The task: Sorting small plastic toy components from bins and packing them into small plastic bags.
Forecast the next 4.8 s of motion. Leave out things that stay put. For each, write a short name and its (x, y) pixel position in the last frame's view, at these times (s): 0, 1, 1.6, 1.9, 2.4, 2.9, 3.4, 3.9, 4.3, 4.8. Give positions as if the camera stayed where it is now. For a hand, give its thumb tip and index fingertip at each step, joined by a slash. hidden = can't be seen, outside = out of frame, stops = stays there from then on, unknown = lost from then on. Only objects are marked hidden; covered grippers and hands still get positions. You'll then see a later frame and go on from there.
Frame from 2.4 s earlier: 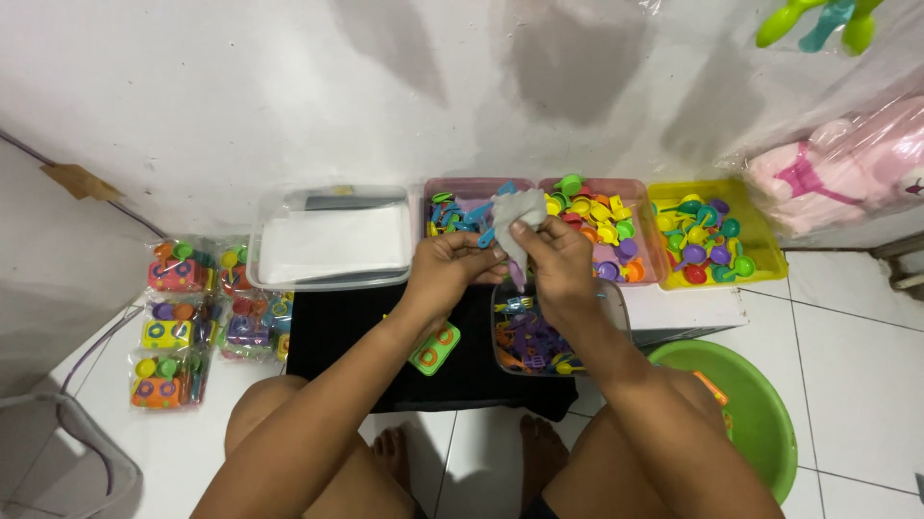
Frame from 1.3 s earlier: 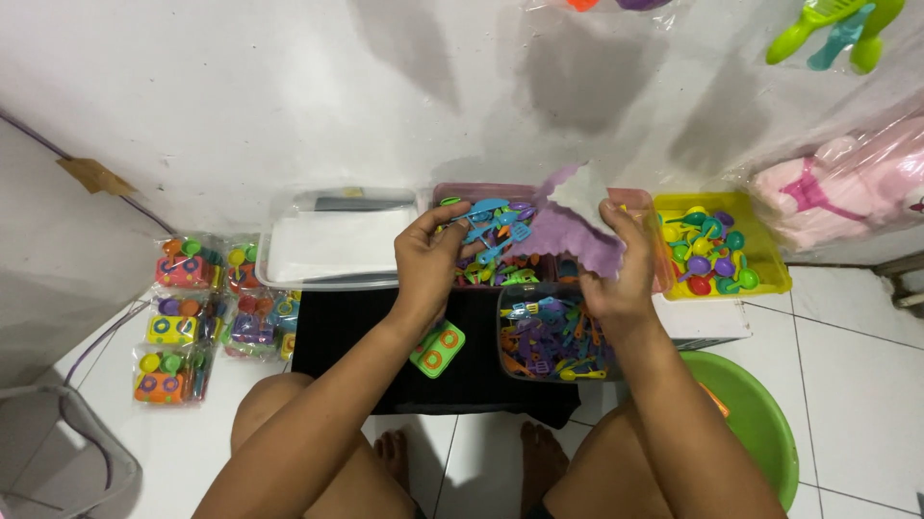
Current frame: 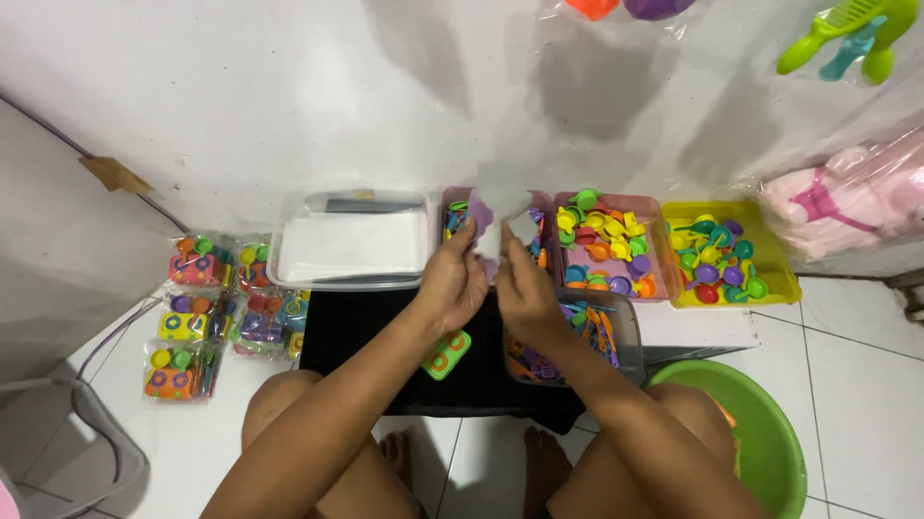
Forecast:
purple and grey cloth: (495, 223) (517, 225) (498, 231) (544, 219) (491, 242) (491, 236) (496, 237) (490, 238) (489, 241) (559, 217)
bunch of blue toy utensils: hidden (481, 230) (487, 231) (489, 232) (483, 212) (480, 211) (478, 210) (475, 209) (465, 216) (497, 216)
left hand: (470, 216)/(492, 213) (488, 227)/(500, 216) (477, 227)/(487, 218) (463, 217)/(479, 201) (460, 224)/(477, 219) (465, 215)/(486, 219) (462, 212)/(483, 223) (464, 216)/(480, 225) (462, 213)/(481, 223) (458, 224)/(472, 206)
right hand: (503, 269)/(489, 258) (530, 258)/(517, 242) (493, 264)/(487, 265) (561, 233)/(555, 210) (482, 265)/(479, 273) (479, 260)/(475, 260) (484, 261)/(476, 259) (498, 258)/(487, 252) (487, 274)/(479, 267) (585, 236)/(582, 215)

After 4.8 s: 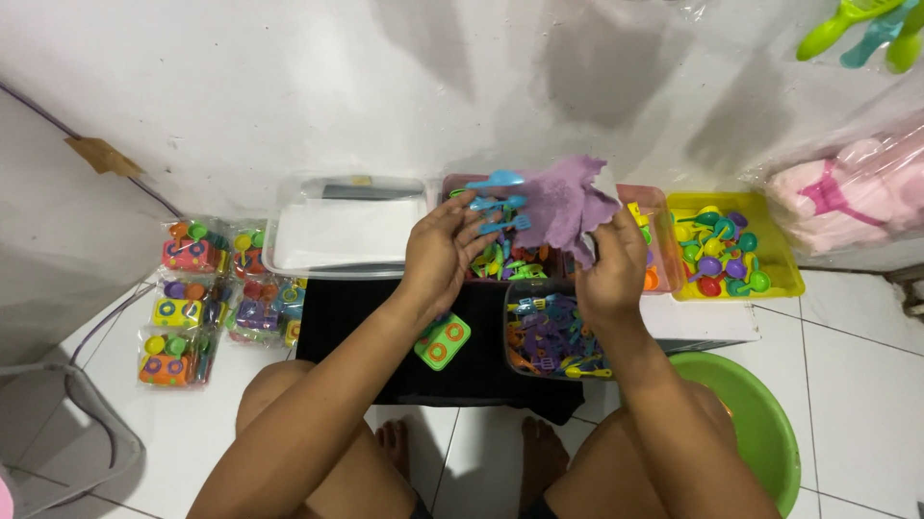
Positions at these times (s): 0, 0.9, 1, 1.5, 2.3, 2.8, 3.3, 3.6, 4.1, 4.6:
purple and grey cloth: (563, 205) (593, 211) (572, 216) (492, 236) (500, 224) (506, 223) (526, 236) (523, 245) (522, 272) (524, 254)
bunch of blue toy utensils: (498, 203) (488, 214) (487, 215) (464, 199) (458, 201) (468, 201) (483, 204) (484, 213) (493, 223) (495, 239)
left hand: (458, 211)/(472, 193) (466, 218)/(476, 211) (471, 218)/(477, 212) (459, 227)/(470, 212) (484, 227)/(470, 205) (481, 232)/(472, 208) (497, 236)/(483, 211) (507, 251)/(497, 220) (511, 262)/(504, 234) (510, 266)/(506, 243)
right hand: (589, 224)/(586, 203) (589, 226)/(594, 207) (588, 239)/(578, 224) (489, 271)/(483, 265) (526, 248)/(514, 242) (506, 254)/(508, 258) (544, 256)/(560, 214) (548, 232)/(547, 227) (517, 245)/(534, 227) (535, 229)/(528, 221)

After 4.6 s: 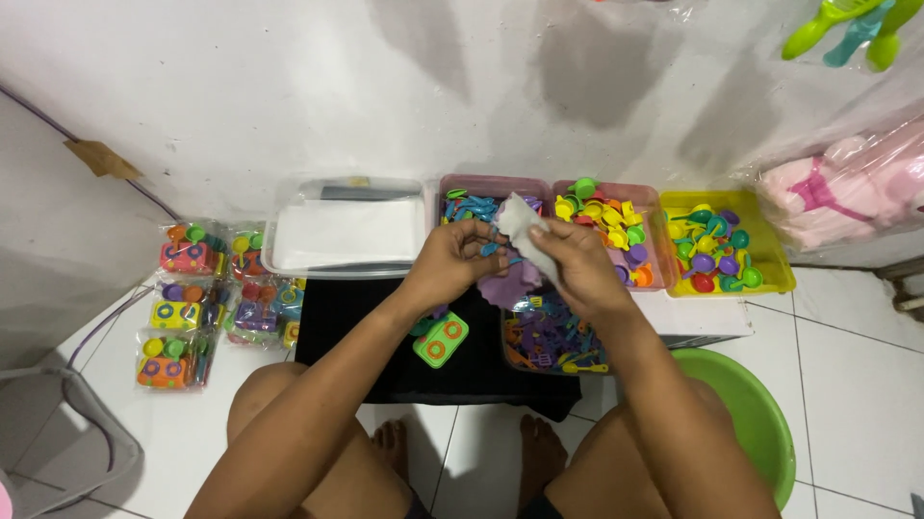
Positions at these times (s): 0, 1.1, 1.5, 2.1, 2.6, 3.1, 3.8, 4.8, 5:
purple and grey cloth: (518, 252) (526, 251) (501, 258) (539, 232) (537, 242) (342, 332) (322, 325) stops
bunch of blue toy utensils: (489, 239) (503, 242) (487, 290) (447, 301) stops
green toy stove: (440, 339) (440, 339) (440, 339) (440, 339) (440, 339) (440, 339) (406, 332) (420, 335) (444, 308)
clear plastic bag: hidden hidden hidden hidden hidden hidden hidden (355, 211) (376, 205)
left hand: (504, 264)/(500, 243) (493, 243)/(492, 240) (482, 269)/(482, 281) (444, 290)/(449, 293) (446, 278)/(439, 261) (359, 204)/(344, 182) (393, 252)/(396, 230) (385, 220)/(382, 216) (388, 216)/(382, 214)
right hand: (528, 228)/(521, 221) (552, 210)/(547, 213) (497, 265)/(496, 245) (603, 199)/(590, 198) (603, 199)/(583, 199) (368, 308)/(357, 292) (419, 342)/(398, 333) (435, 354)/(405, 317) (441, 340)/(432, 289)

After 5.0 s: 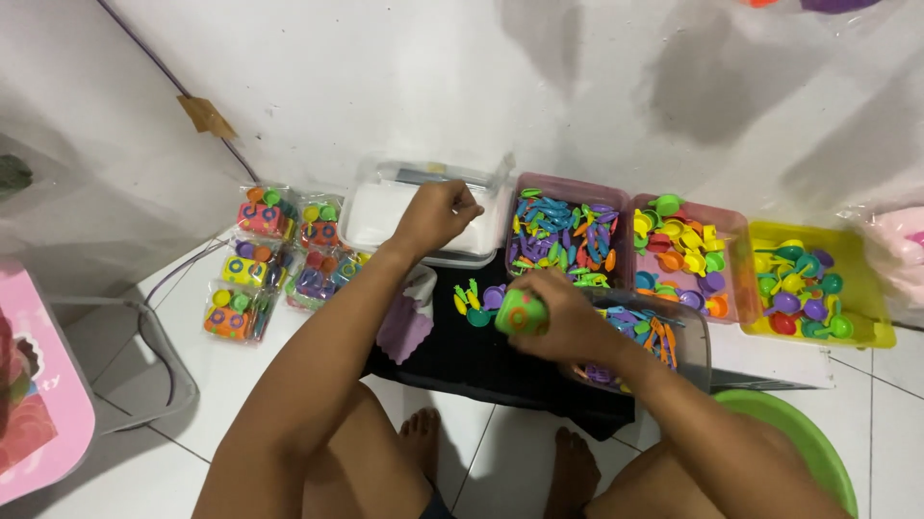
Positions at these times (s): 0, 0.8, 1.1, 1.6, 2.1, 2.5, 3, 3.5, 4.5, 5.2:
green toy stove: (521, 313) (556, 272) (568, 262) (623, 235) (643, 263) (688, 234) (646, 247) (644, 251) (690, 223) (662, 234)
clear plastic bag: (465, 199) (458, 215) (466, 214) (485, 199) (597, 242) (610, 263) (620, 258) (604, 289) (640, 307) (629, 333)
left hand: (475, 212)/(469, 210) (456, 199)/(449, 193) (461, 180)/(454, 195) (496, 148)/(497, 138) (578, 219)/(589, 196) (587, 226)/(588, 217) (626, 276)/(638, 247) (598, 235)/(592, 224) (617, 265)/(610, 251) (629, 282)/(620, 257)
right hand: (511, 344)/(510, 292) (541, 297)/(551, 244) (549, 282)/(567, 234) (624, 237)/(644, 186) (678, 241)/(630, 246) (667, 222)/(674, 218) (622, 243)/(623, 242) (672, 234)/(639, 232) (719, 220)/(745, 197) (694, 241)/(731, 243)

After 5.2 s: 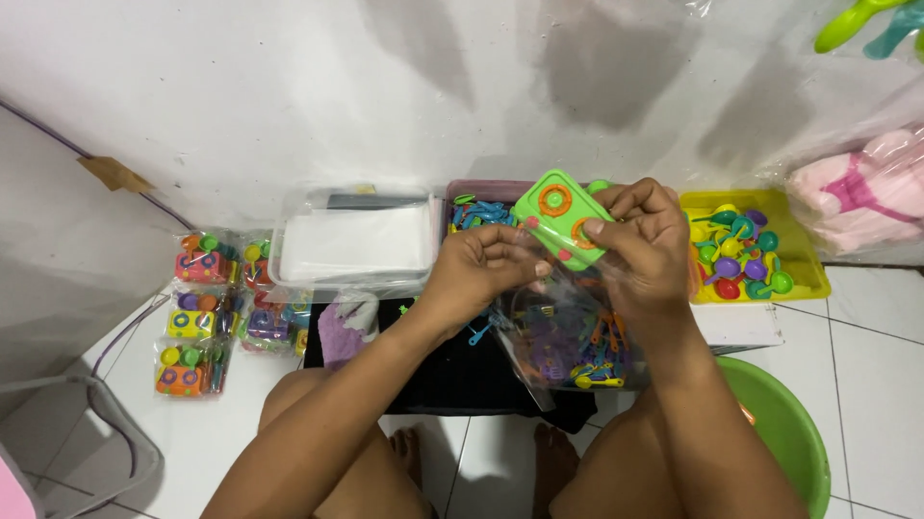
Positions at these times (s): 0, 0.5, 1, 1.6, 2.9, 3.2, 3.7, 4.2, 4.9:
green toy stove: (564, 219) (563, 217) (582, 191) (561, 198) (543, 230) (542, 238) (544, 253) (534, 269) (525, 238)
clear plastic bag: (552, 320) (550, 314) (532, 313) (522, 294) (519, 299) (518, 299) (519, 296) (518, 293) (525, 257)
left hand: (544, 271)/(536, 246) (539, 263)/(533, 244) (518, 270)/(518, 246) (517, 274)/(514, 260) (519, 271)/(517, 256) (518, 271)/(516, 255) (521, 266)/(519, 252) (519, 265)/(518, 252) (519, 280)/(520, 252)
right hand: (592, 222)/(627, 219) (598, 218)/(620, 224) (608, 209)/(626, 190) (584, 208)/(602, 199) (565, 238)/(580, 234) (567, 241)/(574, 220) (567, 248)/(567, 223) (539, 259)/(538, 243) (549, 235)/(567, 178)

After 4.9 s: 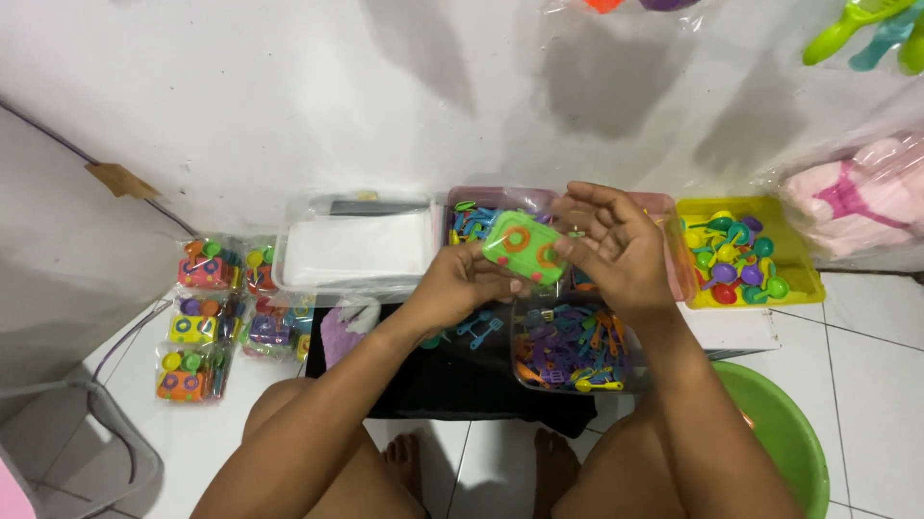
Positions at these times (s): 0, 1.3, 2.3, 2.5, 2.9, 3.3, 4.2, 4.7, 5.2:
green toy stove: (525, 247) (525, 257) (518, 278) (519, 272) (495, 255) (495, 241) (452, 305) (404, 284) (406, 278)
clear plastic bag: (525, 265) (524, 244) (522, 200) (523, 193) (474, 175) (471, 171) (449, 216) (405, 195) (402, 189)
left hand: (519, 288)/(520, 261) (520, 296)/(525, 264) (518, 280)/(522, 255) (511, 272)/(515, 254) (486, 240)/(489, 230) (488, 229)/(501, 215) (443, 215)/(458, 202) (389, 202)/(409, 196) (381, 195)/(409, 190)
right hand: (549, 243)/(566, 189) (552, 248)/(562, 240) (558, 166)/(573, 159) (558, 165)/(575, 156) (537, 228)/(546, 189) (490, 264)/(513, 200) (468, 274)/(463, 255) (415, 339)/(393, 318) (409, 340)/(415, 331)

